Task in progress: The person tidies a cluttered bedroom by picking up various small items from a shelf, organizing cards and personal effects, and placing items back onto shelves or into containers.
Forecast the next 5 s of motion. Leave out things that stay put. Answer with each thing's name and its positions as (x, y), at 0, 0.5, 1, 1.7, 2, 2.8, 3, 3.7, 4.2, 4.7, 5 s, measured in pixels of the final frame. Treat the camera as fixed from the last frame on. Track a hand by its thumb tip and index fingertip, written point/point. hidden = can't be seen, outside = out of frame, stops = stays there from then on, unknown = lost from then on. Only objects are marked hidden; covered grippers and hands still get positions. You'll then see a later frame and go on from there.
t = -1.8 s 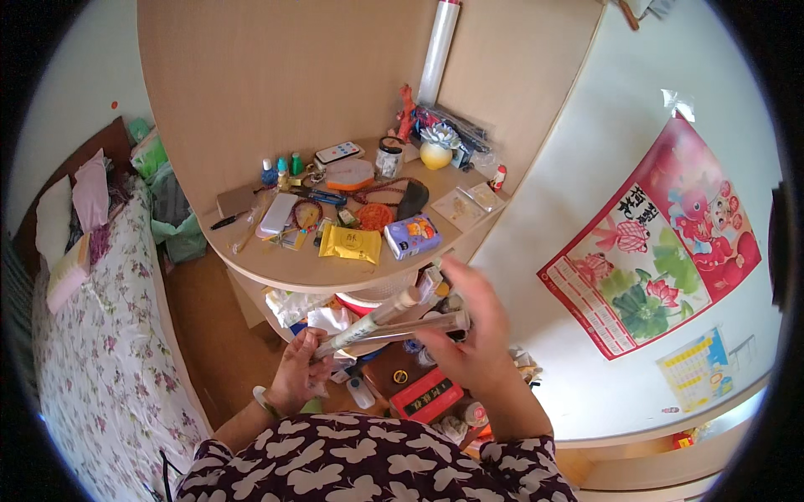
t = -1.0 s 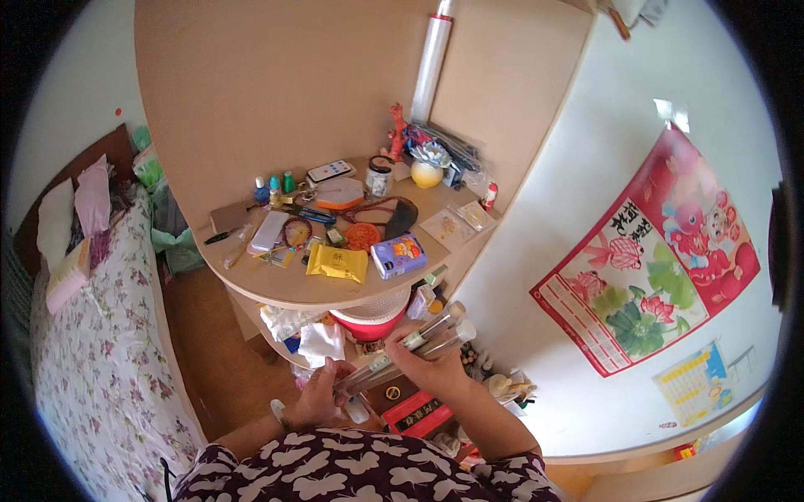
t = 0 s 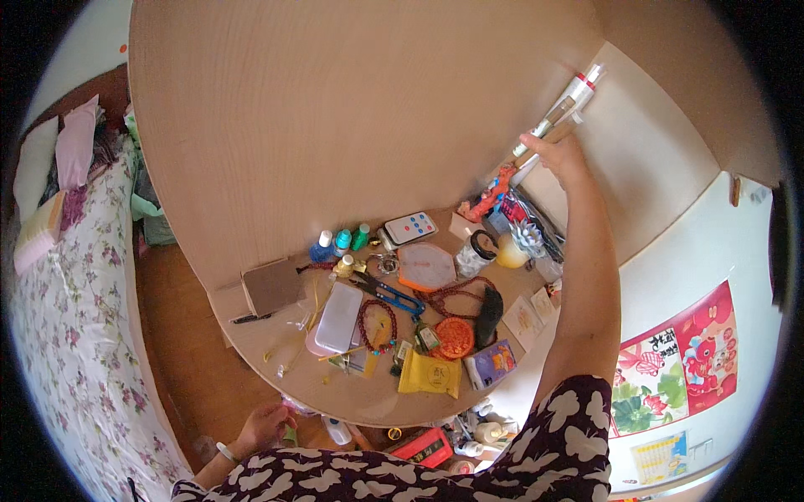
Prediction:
pair of clear incense tubes: (543, 133) (510, 160) (507, 159) (511, 163) (512, 162) (506, 159) stops
red-orange animal figurine: (490, 196) (490, 196) (490, 196) (490, 196) (490, 196) (490, 196) (490, 196) (490, 196) (490, 196) (490, 196) (486, 226)
left hand: (286, 410)/(295, 415) (298, 418)/(299, 417) (295, 424)/(296, 422) (299, 418)/(301, 428) (297, 417)/(298, 429) (296, 418)/(301, 432) (295, 421)/(299, 434) (294, 418)/(299, 433) (295, 420)/(300, 434) (297, 421)/(301, 427) (308, 424)/(315, 428)
right hand: (524, 139)/(534, 134) (497, 162)/(507, 161) (533, 147)/(551, 131) (505, 149)/(527, 141) (511, 147)/(528, 146) (496, 157)/(506, 170) (494, 160)/(507, 170) (496, 159)/(508, 169) (498, 161)/(511, 172) (487, 274)/(502, 256) (477, 279)/(489, 265)

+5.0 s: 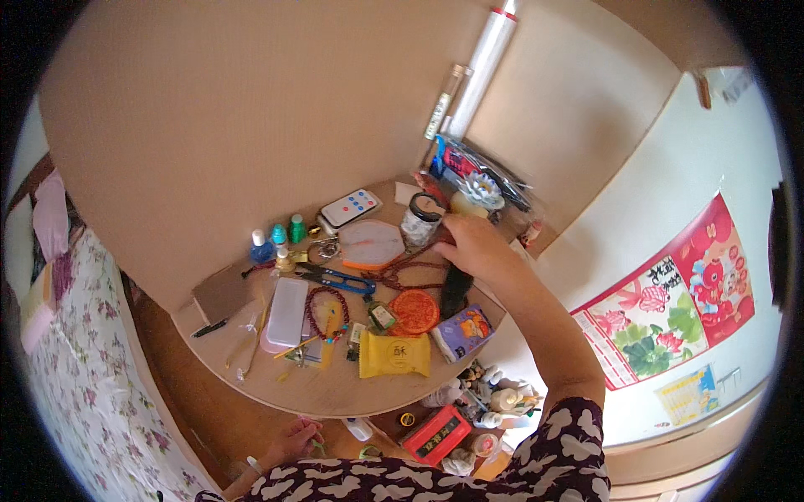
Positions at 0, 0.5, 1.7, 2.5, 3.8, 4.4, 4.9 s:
red-orange animal figurine: (432, 188) (429, 188) (432, 164) (429, 160) stops
clear jar with black lid: (422, 220) (422, 220) (422, 220) (422, 220) (447, 207) (497, 231) (500, 235)
right hand: (439, 246)/(450, 229) (470, 195)/(469, 191) (458, 126)/(445, 122) (449, 135)/(439, 120) (452, 222)/(453, 176) (496, 240)/(506, 212) (429, 224)/(431, 207)

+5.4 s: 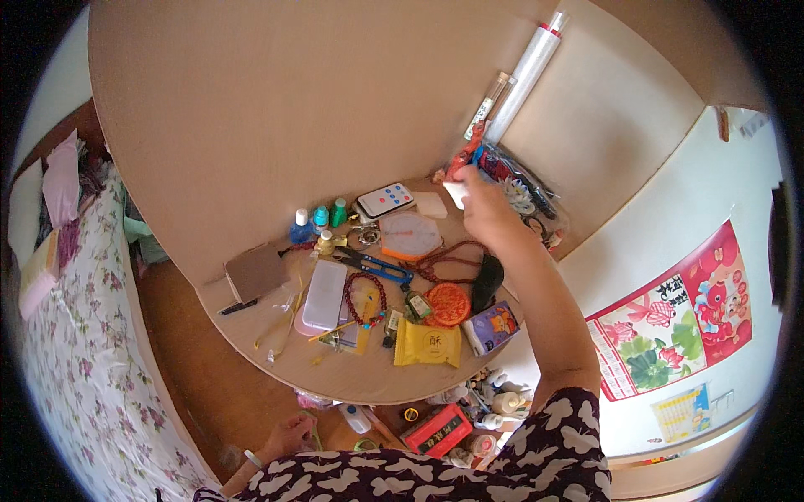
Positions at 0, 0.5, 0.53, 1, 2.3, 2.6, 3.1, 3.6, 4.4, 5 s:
folded cream paper square: (457, 193) (451, 298) (443, 312) (358, 406) (293, 411) (314, 420) (397, 410) (421, 424) (449, 433) (416, 439)
folded cream paper square: (430, 205) (430, 205) (430, 205) (430, 205) (445, 210) (474, 210) (463, 416) (448, 426) (455, 433) (419, 440)
left hand: (311, 423)/(316, 425) (323, 426)/(347, 433) (327, 420)/(354, 429) (339, 416)/(361, 406) (279, 410)/(298, 408) (304, 422)/(319, 417) (390, 424)/(399, 419) (430, 437)/(439, 434) (447, 436)/(451, 427) (430, 447)/(426, 432)
right hand: (467, 204)/(462, 184) (463, 291)/(468, 290) (456, 310)/(462, 311) (420, 392)/(419, 389) (439, 218)/(441, 200) (475, 209)/(472, 188) (475, 419)/(469, 391) (460, 425)/(462, 408) (434, 459)/(448, 407) (409, 468)/(421, 406)

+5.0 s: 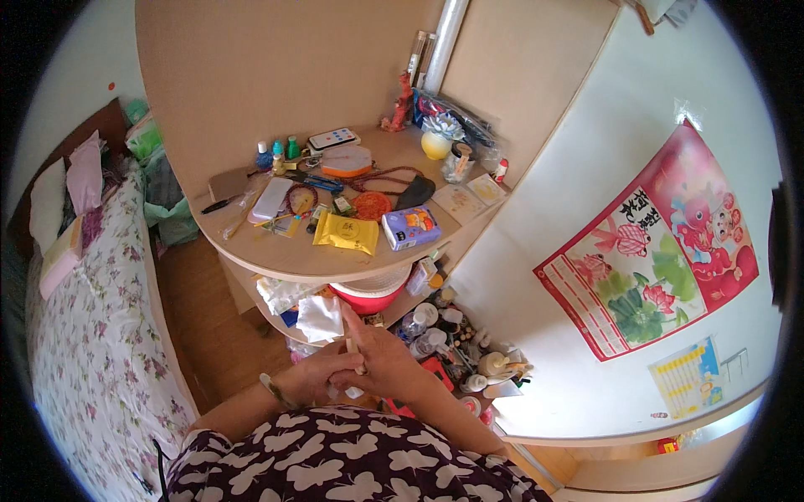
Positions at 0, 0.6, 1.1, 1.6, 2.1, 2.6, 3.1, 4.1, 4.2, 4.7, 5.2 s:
clear jar with black lid: (457, 162) (457, 162) (457, 162) (465, 160) (497, 188) (423, 352) (410, 354) (426, 364) (430, 351) (427, 330) (449, 338)
folded cream paper square: (357, 351) (347, 342) (356, 341) (319, 353) (321, 354) (361, 359) (348, 338) (392, 264) (388, 266) (382, 270) (358, 294)
clear printed plastic wrapper: (353, 390) (344, 387) (337, 382) (331, 383) (327, 385) (323, 386) (315, 364) hidden hidden hidden (335, 323)
left hand: (362, 356)/(370, 351) (359, 350)/(368, 345) (353, 341)/(365, 327) (317, 359)/(324, 349) (312, 356)/(318, 348) (347, 357)/(349, 350) (338, 335)/(335, 330) (381, 261)/(377, 262) (381, 266)/(376, 266) (375, 271)/(370, 268) (349, 296)/(347, 291)
right hand: (341, 376)/(351, 307) (345, 366)/(346, 308) (385, 334)/(377, 301) (456, 161)/(485, 145) (484, 200)/(516, 182) (433, 351)/(436, 340) (412, 354)/(420, 342) (423, 369)/(437, 356) (427, 356)/(441, 343) (422, 334)/(437, 322) (440, 344)/(460, 329)

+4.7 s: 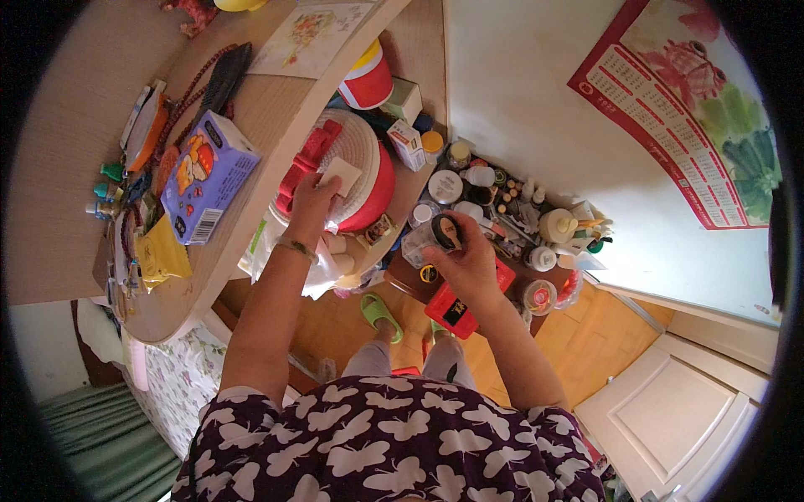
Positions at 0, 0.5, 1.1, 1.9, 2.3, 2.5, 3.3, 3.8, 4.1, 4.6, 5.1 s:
clear jar with black lid: (432, 238) (468, 241) (419, 248) stops
folded cream paper square: (339, 177) (316, 235) (311, 299) (369, 284) (388, 314) (409, 308) (444, 322) (496, 334) (513, 337) (491, 334) (405, 350)
clear printed plastic wrapper: hidden (316, 279) (318, 335) (357, 332) (359, 318) (372, 315) (403, 321) (455, 327) (461, 334) (431, 339) (374, 341)
left hand: (338, 178)/(335, 176) (313, 239)/(313, 229) (303, 305)/(316, 297) (350, 308)/(361, 289) (364, 324)/(363, 291) (372, 340)/(369, 313) (359, 309)/(364, 315) (427, 306)/(435, 309) (426, 312)/(438, 311) (392, 332)/(390, 331) (362, 324)/(363, 332)
right hand: (426, 250)/(445, 216) (458, 256)/(482, 216) (417, 261)/(422, 234) (365, 280)/(359, 273) (387, 308)/(381, 299) (404, 301)/(397, 294) (447, 319)/(439, 313) (504, 332)/(494, 321) (520, 332)/(508, 322) (496, 326)/(483, 317) (407, 354)/(409, 339)

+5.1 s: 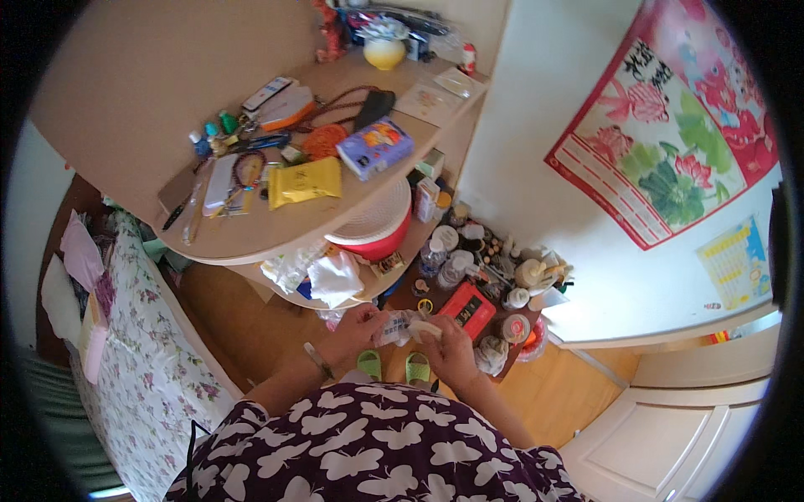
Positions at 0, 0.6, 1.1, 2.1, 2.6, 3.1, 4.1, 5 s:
folded cream paper square: (425, 331) (412, 320) (429, 305) (462, 310) (451, 317) (449, 319) (447, 327) (565, 400)
clear printed plastic wrapper: (397, 328) (365, 326) (383, 307) (407, 303) (396, 309) (396, 312) (399, 321) (544, 386)
left hand: (387, 315)/(383, 326) (338, 324)/(337, 323) (346, 312)/(357, 311) (186, 274)/(182, 259) (172, 211)/(182, 187) (174, 199)/(179, 178) (161, 207)/(163, 191) (379, 376)/(388, 376)
right hand: (426, 335)/(429, 322) (408, 318)/(410, 308) (432, 299)/(429, 291) (464, 305)/(462, 298) (455, 310)/(454, 304) (452, 315)/(451, 310) (450, 324)/(448, 318) (570, 394)/(565, 394)

